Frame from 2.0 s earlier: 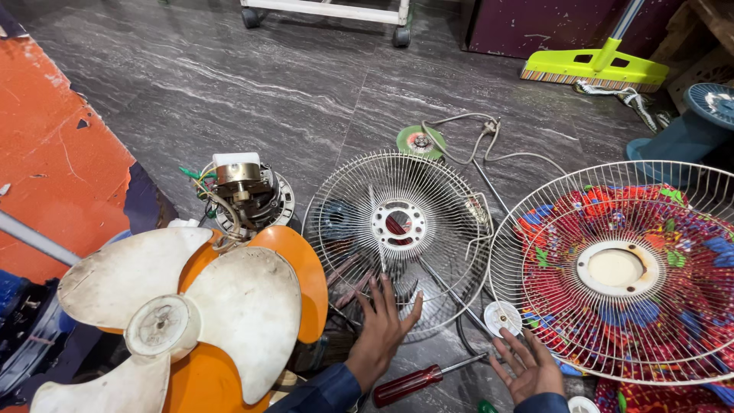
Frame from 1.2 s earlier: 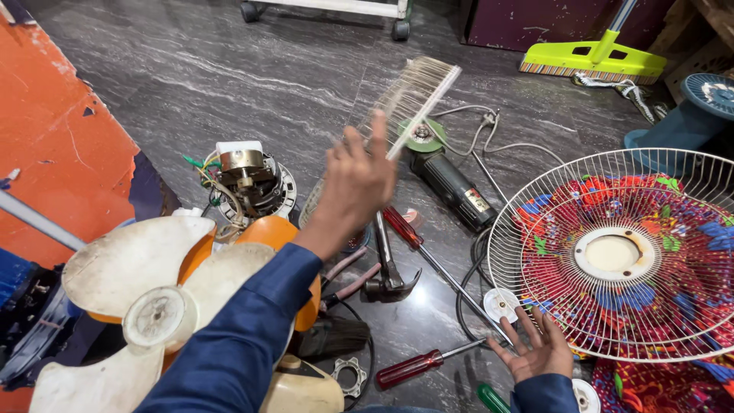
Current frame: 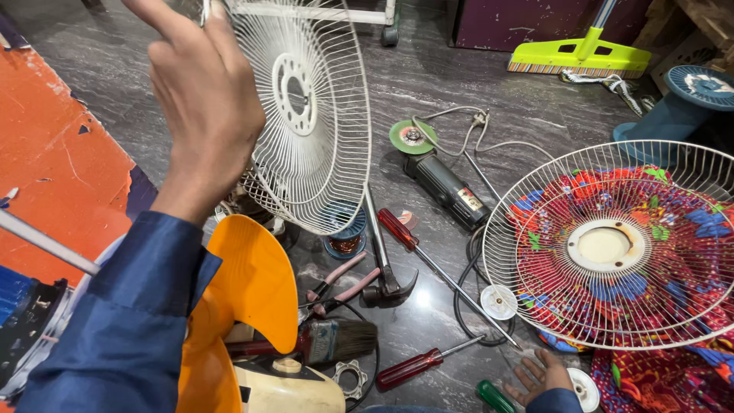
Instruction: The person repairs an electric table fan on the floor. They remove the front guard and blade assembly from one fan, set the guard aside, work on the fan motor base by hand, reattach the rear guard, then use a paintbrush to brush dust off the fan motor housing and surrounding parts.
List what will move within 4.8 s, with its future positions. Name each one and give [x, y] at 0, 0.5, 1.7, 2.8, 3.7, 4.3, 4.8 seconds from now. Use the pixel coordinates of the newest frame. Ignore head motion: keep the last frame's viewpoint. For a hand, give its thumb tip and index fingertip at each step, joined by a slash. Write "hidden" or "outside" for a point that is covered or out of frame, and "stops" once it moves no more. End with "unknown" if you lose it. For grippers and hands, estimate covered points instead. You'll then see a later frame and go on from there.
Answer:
white wire rear fan guard: [298, 101] [377, 185] [390, 255] stops
large white round plastic nut: [499, 302] [499, 302] [499, 302] [499, 302] [503, 313] [510, 345] [418, 279]
small white round plastic knob: [581, 390] [581, 390] [533, 349] [425, 344] stops
left hand: [206, 14]/outside [289, 129]/[253, 115] [328, 262]/[325, 210] [382, 326]/[373, 310] [374, 330]/[368, 318] [390, 302]/[385, 291] [354, 252]/[358, 240]
right hand: [544, 344]/[534, 347] [547, 359]/[540, 361] [530, 353]/[521, 349] [492, 350]/[507, 311] [485, 324]/[505, 302] [494, 345]/[522, 345] [423, 317]/[451, 280]

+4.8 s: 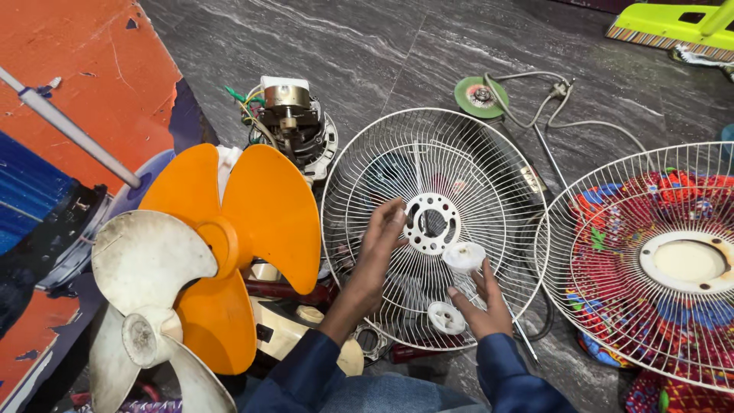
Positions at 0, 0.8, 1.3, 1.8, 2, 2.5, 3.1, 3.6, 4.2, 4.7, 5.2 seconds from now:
white wire rear fan guard: [432, 226] [435, 227] [436, 229] [433, 229] [437, 229] [439, 235] [448, 242] [444, 244] [444, 245] [444, 245] [451, 246]
dirty white fan blade: [149, 327] [149, 327] [154, 322] [156, 318] [134, 311] [253, 237] [458, 223] [481, 222] stops
large white round plastic nut: [463, 256] [509, 310] stops
left hand: [399, 214]/[402, 201] [268, 258]/[244, 233] [184, 298]/[105, 274] [181, 306]/[104, 285] [156, 309]/[76, 299] [280, 276]/[216, 187] [475, 253]/[512, 208] [386, 246]/[383, 218] [242, 274]/[197, 229] [325, 304]/[298, 271] [394, 308]/[369, 294]
right hand: [451, 294]/[489, 262] [471, 321]/[512, 317] [482, 327]/[515, 325] [484, 326]/[502, 323] [492, 323]/[509, 321] [492, 329]/[508, 327] [500, 331]/[513, 325] [494, 335]/[508, 328] [500, 333]/[514, 326] [507, 337]/[519, 326] [511, 336]/[524, 324]

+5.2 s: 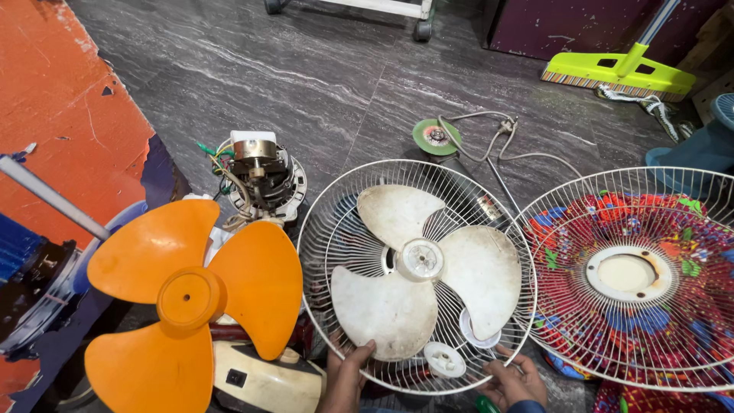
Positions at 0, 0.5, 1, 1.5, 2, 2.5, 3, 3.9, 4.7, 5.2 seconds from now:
white wire rear fan guard: [417, 275] [401, 260] [399, 259] [400, 259] [396, 254] [396, 254] [396, 254] [390, 248] stops
Havells wire front fan guard: [628, 274] [632, 273] [627, 280] [626, 282] [623, 291] [630, 285] [584, 215] [449, 234] [403, 247] [404, 246]
left hand: [371, 342]/[346, 329] [343, 304]/[335, 298] [338, 301]/[323, 304] [376, 367]/[333, 326] [556, 406]/[552, 377] [589, 392]/[605, 357] [519, 289]/[515, 258] [379, 262]/[368, 258] [296, 273]/[298, 275] [312, 275]/[276, 266]
right hand: [486, 360]/[497, 346] [585, 355]/[573, 364] [622, 381]/[608, 382] [612, 378]/[606, 377] [597, 371]/[582, 378] [655, 385]/[610, 387] [660, 378]/[620, 382] [491, 326]/[464, 329] [483, 309]/[466, 322] [465, 306]/[466, 321]

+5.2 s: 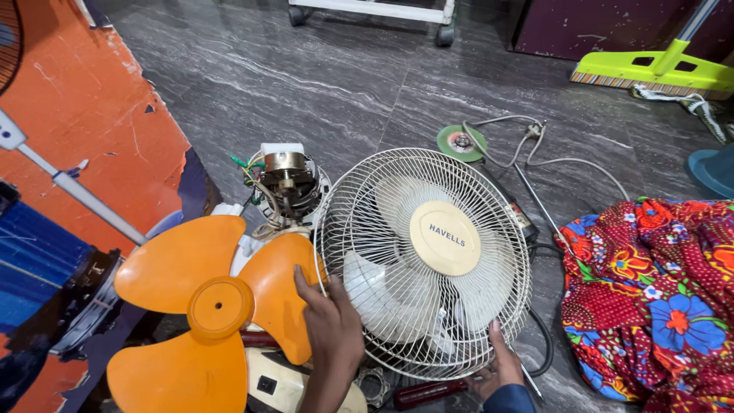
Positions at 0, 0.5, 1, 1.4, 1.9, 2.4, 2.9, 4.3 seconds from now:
white wire rear fan guard: [415, 262] [424, 264] [433, 261] [433, 259] [429, 261] [430, 261] [429, 259] [462, 286]
Havells wire front fan guard: [430, 255] [441, 257] [450, 255] [450, 255] [451, 260] [454, 260] [457, 260] [480, 283]
left hand: [339, 283]/[303, 274] [387, 298]/[314, 309] [368, 279]/[334, 289] [342, 280]/[342, 286] [337, 290]/[334, 288] [345, 276]/[327, 258] [349, 219]/[332, 197] [358, 221]/[351, 219]
right hand: [494, 317]/[494, 331] [497, 323]/[492, 332] [502, 325]/[487, 325] [502, 328]/[485, 326] [500, 330]/[490, 328] [502, 329]/[487, 329] [502, 332]/[489, 333] [524, 397]/[550, 346]

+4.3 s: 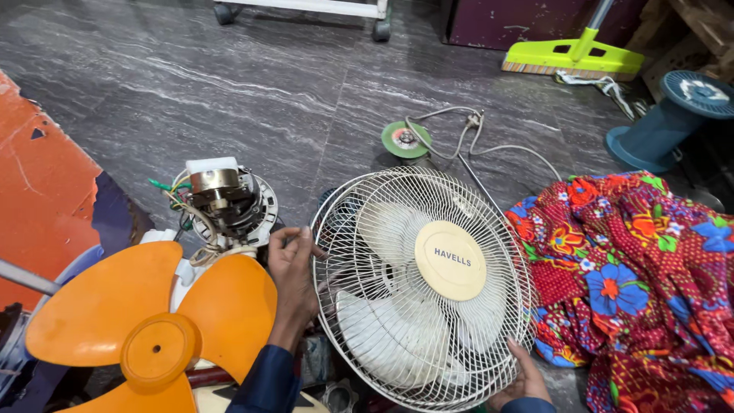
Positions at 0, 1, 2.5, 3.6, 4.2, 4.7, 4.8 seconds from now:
white wire rear fan guard: [415, 289] [459, 308] [453, 300] outside outside outside outside
Havells wire front fan guard: [436, 278] [479, 296] [474, 285] outside outside outside outside
left hand: [307, 231]/[300, 230] [351, 281]/[323, 275] [357, 334]/[374, 329] [601, 248]/[580, 262] [628, 287]/[562, 251] [590, 300]/[565, 261] [580, 299]/[553, 259]
right hand: [488, 380]/[506, 327] [544, 361]/[549, 329] [540, 333]/[528, 330] outside outside outside outside

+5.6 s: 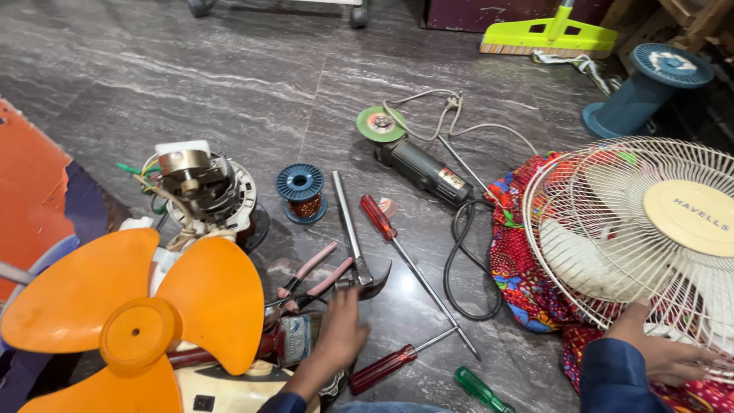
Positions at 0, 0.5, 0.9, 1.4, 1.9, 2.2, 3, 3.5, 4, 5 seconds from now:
orange fan blade: [139, 333] [139, 333] [139, 333] [139, 333] [139, 333] [139, 333] [139, 333] [139, 333] [193, 274] [662, 204]
cream fan body with exposed motor: [203, 201] [203, 201] [203, 201] [203, 201] [203, 201] [203, 201] [204, 193] [186, 177] [200, 194] [200, 194]
paintbrush with dark red handle: [287, 342] [287, 342] [292, 338] [303, 323] [304, 338] [302, 349] [310, 303] stops
black fan power cord: [315, 298] [315, 298] [315, 298] [315, 298] [357, 318] [360, 327] [369, 297] stops
left hand: [369, 332]/[360, 291] [359, 355]/[365, 316] [298, 356]/[291, 304] [303, 349]/[317, 308] [313, 347]/[323, 330] [317, 353]/[326, 337] [343, 353]/[326, 335] [342, 330]/[339, 308] [169, 368]/[117, 389] [575, 238]/[518, 191]
right hand: [626, 311]/[691, 339] [486, 289]/[522, 284] [354, 361]/[364, 334] [383, 337]/[392, 315] [372, 336]/[377, 322] [377, 349]/[374, 316] [394, 330]/[395, 320] [394, 328]/[394, 320] [411, 325]/[409, 319] [641, 306]/[699, 317]

